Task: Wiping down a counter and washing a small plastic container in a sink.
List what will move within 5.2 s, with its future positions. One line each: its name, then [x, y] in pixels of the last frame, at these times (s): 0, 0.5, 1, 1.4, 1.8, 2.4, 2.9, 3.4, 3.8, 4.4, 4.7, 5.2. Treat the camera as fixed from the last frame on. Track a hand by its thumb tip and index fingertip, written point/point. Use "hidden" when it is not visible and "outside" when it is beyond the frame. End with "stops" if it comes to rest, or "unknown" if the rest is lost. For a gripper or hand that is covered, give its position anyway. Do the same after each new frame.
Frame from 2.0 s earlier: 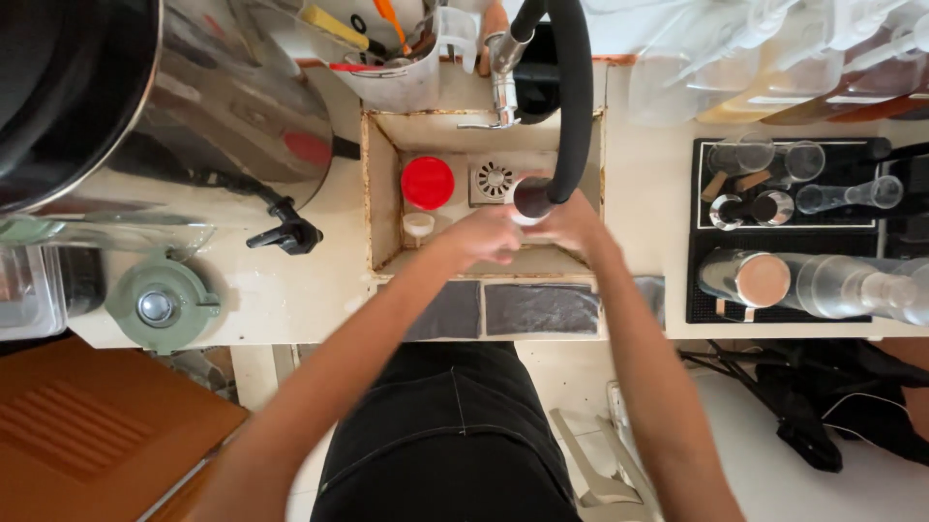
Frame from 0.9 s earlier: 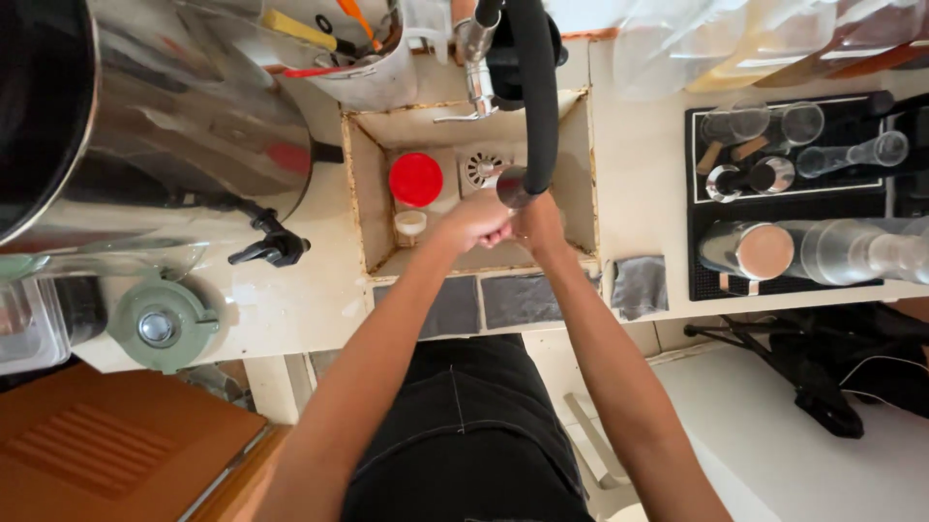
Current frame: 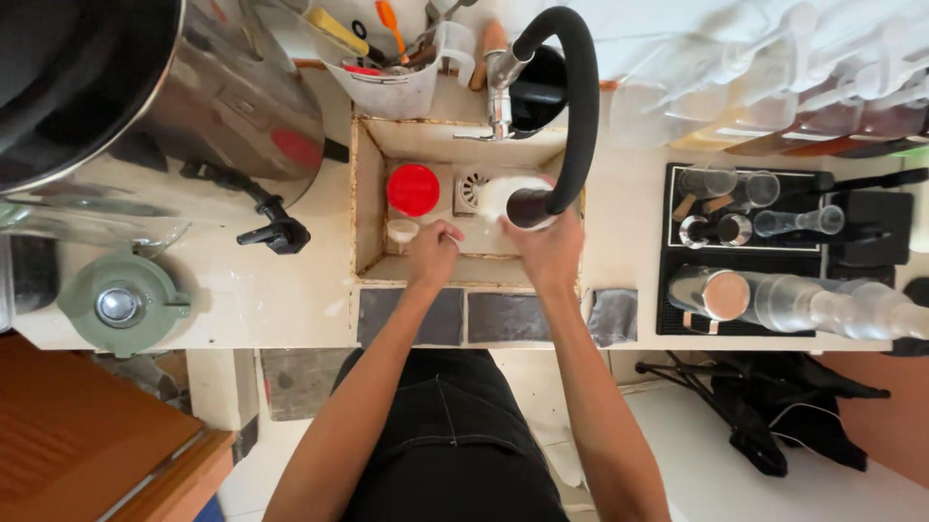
white plastic bottle: [520, 206] [497, 231] [516, 227] [500, 212] [517, 206] [501, 198] [506, 224] stops
red round lid: [412, 188] [412, 188] [412, 188] [412, 188] [412, 188] [412, 188] [422, 178] [438, 228] [446, 251] [445, 285] [445, 290] [470, 269]
white tub of yellow dish soap: hidden hidden hidden hidden hidden hidden [414, 184] [453, 219] [459, 243] [457, 275] [459, 281] [477, 273]
left hand: [444, 236]/[457, 236] [456, 242]/[474, 200] [461, 245]/[490, 219] [451, 238]/[460, 225] [467, 204]/[484, 201] [432, 229]/[420, 208] [429, 208]/[426, 157] [449, 260]/[445, 198] [428, 267]/[437, 211] [437, 283]/[428, 253] [437, 285]/[429, 256] [435, 258]/[411, 238]
right hand: [500, 219]/[539, 181] [496, 247]/[517, 214] [530, 204]/[507, 206] [514, 205]/[526, 193] [509, 229]/[530, 192] [498, 219]/[534, 181] [503, 239]/[519, 227] [449, 221]/[465, 207] [459, 225]/[468, 217] [461, 254]/[453, 262] [464, 259]/[457, 268] [493, 245]/[480, 251]

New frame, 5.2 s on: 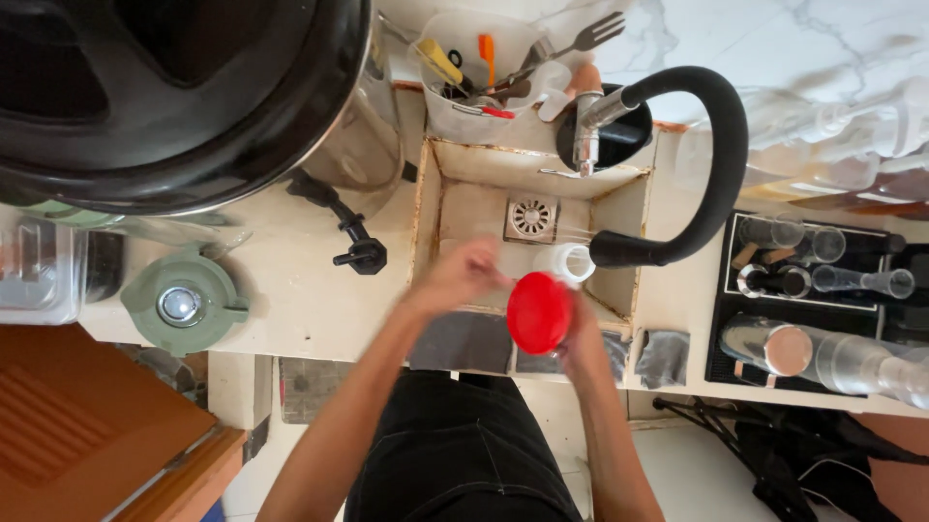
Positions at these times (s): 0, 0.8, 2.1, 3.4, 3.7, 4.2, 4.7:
white plastic bottle: [566, 262] [566, 262] [549, 269] [558, 288] [553, 305] [560, 318] [544, 332]
red round lid: [539, 312] [498, 213] stops
white tub of yellow dish soap: [552, 319] [470, 341] [508, 365] stops
yellow sponge: hidden [467, 332] [485, 336] [544, 273] [518, 305] [509, 316] [508, 331]
left hand: [503, 298]/[481, 275] [488, 360]/[487, 342] [476, 351]/[472, 339] [531, 260]/[533, 227] [519, 305]/[525, 288] [512, 347]/[529, 321] [498, 354]/[498, 350]
right hand: [562, 288]/[542, 291] [504, 322]/[500, 341] [583, 237]/[537, 239] [538, 318]/[559, 254] [544, 330]/[550, 267] [563, 335]/[557, 285] [559, 322]/[543, 292]

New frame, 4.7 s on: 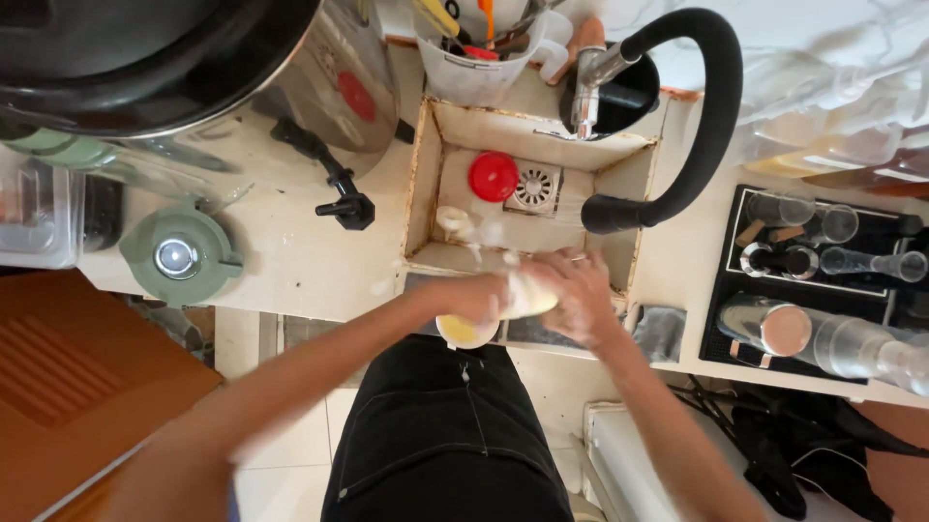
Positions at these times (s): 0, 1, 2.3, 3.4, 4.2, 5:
white plastic bottle: [528, 293] [537, 279] [533, 235] [540, 217] [554, 217] [547, 223]
yellow sponge: [501, 297] [505, 278] [485, 294] [485, 311] stops
left hand: [489, 318]/[489, 315] [501, 298]/[507, 292] [472, 331]/[483, 310] [503, 200]/[505, 210] [526, 212]/[535, 214] [511, 195]/[515, 202]
right hand: [546, 285]/[529, 252] [547, 302]/[531, 258] [551, 221]/[538, 210] [563, 206]/[571, 194] [565, 225]/[566, 217] [568, 226]/[563, 218]

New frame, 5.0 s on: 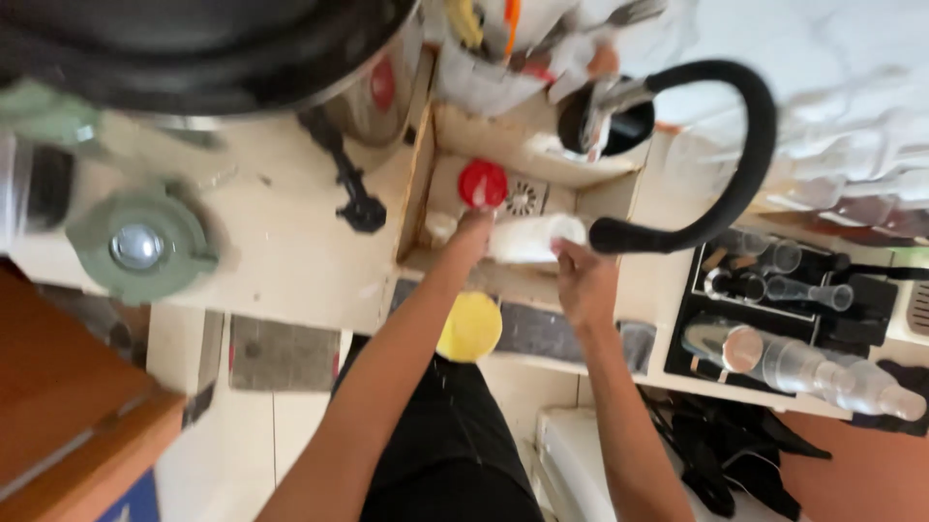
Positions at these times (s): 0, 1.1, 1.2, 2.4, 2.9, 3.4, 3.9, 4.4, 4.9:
white plastic bottle: [531, 239] [562, 244] [565, 222] [536, 234] [536, 241] [555, 221] [550, 251] [570, 218] [532, 237]
left hand: [493, 208]/[497, 215] [556, 215]/[565, 224] [543, 203]/[545, 209] [498, 224]/[505, 219] [500, 217]/[508, 222] [489, 213]/[496, 219] [559, 212]/[580, 225] [577, 230]/[552, 187] [501, 203]/[495, 215]
right hand: [565, 248]/[561, 240] [566, 265]/[561, 257] [559, 265]/[550, 257] [567, 242]/[572, 235] [564, 239]/[572, 235] [576, 256]/[569, 241] [579, 268]/[570, 260] [589, 262]/[563, 260] [568, 243]/[572, 245]

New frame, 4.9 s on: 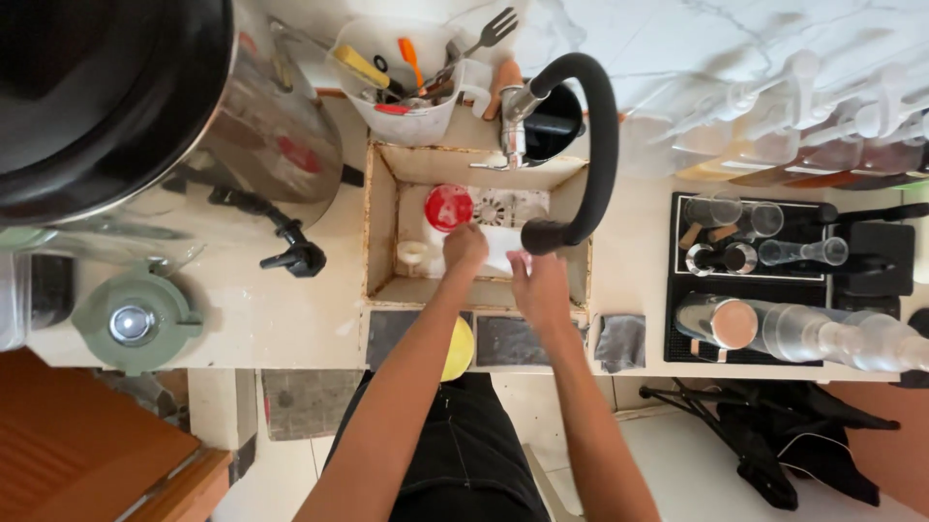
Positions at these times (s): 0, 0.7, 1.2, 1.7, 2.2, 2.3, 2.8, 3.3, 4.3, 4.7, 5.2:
white plastic bottle: [502, 249] [506, 250] [527, 243] [517, 243] [520, 241] [509, 246] [537, 233] [509, 236] [534, 262] [523, 244] [509, 247]
left hand: [475, 221]/[474, 233] [485, 233]/[493, 237] [509, 228]/[527, 223] [494, 233]/[504, 234] [493, 221]/[500, 223] [492, 219]/[500, 223] [533, 212]/[540, 200] [479, 205]/[472, 214] [528, 237]/[539, 228] [467, 213]/[476, 210] [476, 231]/[489, 237]
right hand: [521, 250]/[528, 251] [496, 270]/[532, 230] [506, 271]/[539, 225] [510, 258]/[546, 216] [509, 264]/[533, 243] [521, 259]/[539, 253] [540, 254]/[519, 251] [537, 245]/[550, 255] [510, 260]/[543, 230] [521, 257]/[547, 230] [510, 270]/[532, 253]

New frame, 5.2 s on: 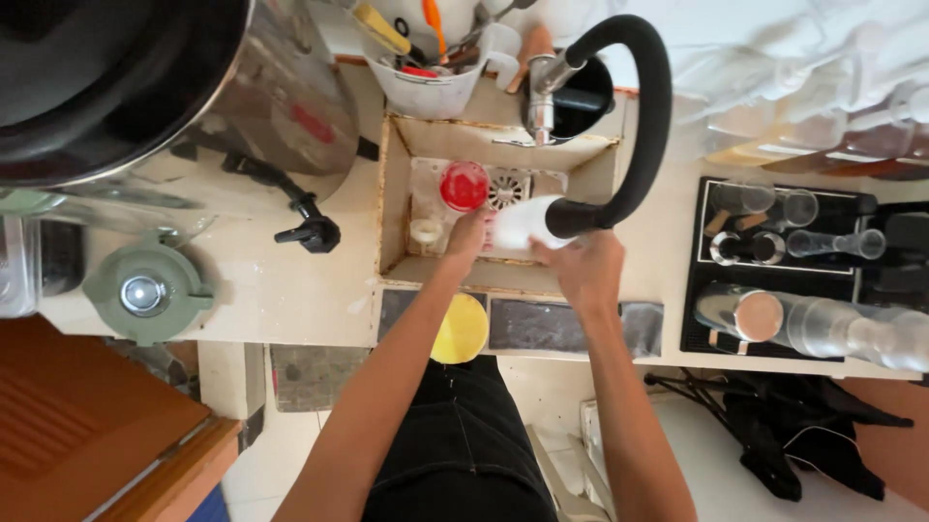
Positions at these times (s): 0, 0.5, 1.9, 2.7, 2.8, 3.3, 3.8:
white plastic bottle: [523, 225] [522, 222] [521, 234] [510, 203] [501, 207] [552, 225] [556, 224]
left hand: [488, 207]/[501, 214] [475, 199]/[496, 207] [498, 202]/[521, 203] [520, 205]/[492, 184] [477, 189]/[462, 181] [529, 208]/[540, 200] [486, 235]/[499, 211]
right hand: [525, 248]/[549, 231] [530, 236]/[558, 230] [567, 223]/[561, 219] [549, 234]/[529, 229] [535, 228]/[542, 223] [536, 242]/[576, 216] [543, 248]/[585, 209]

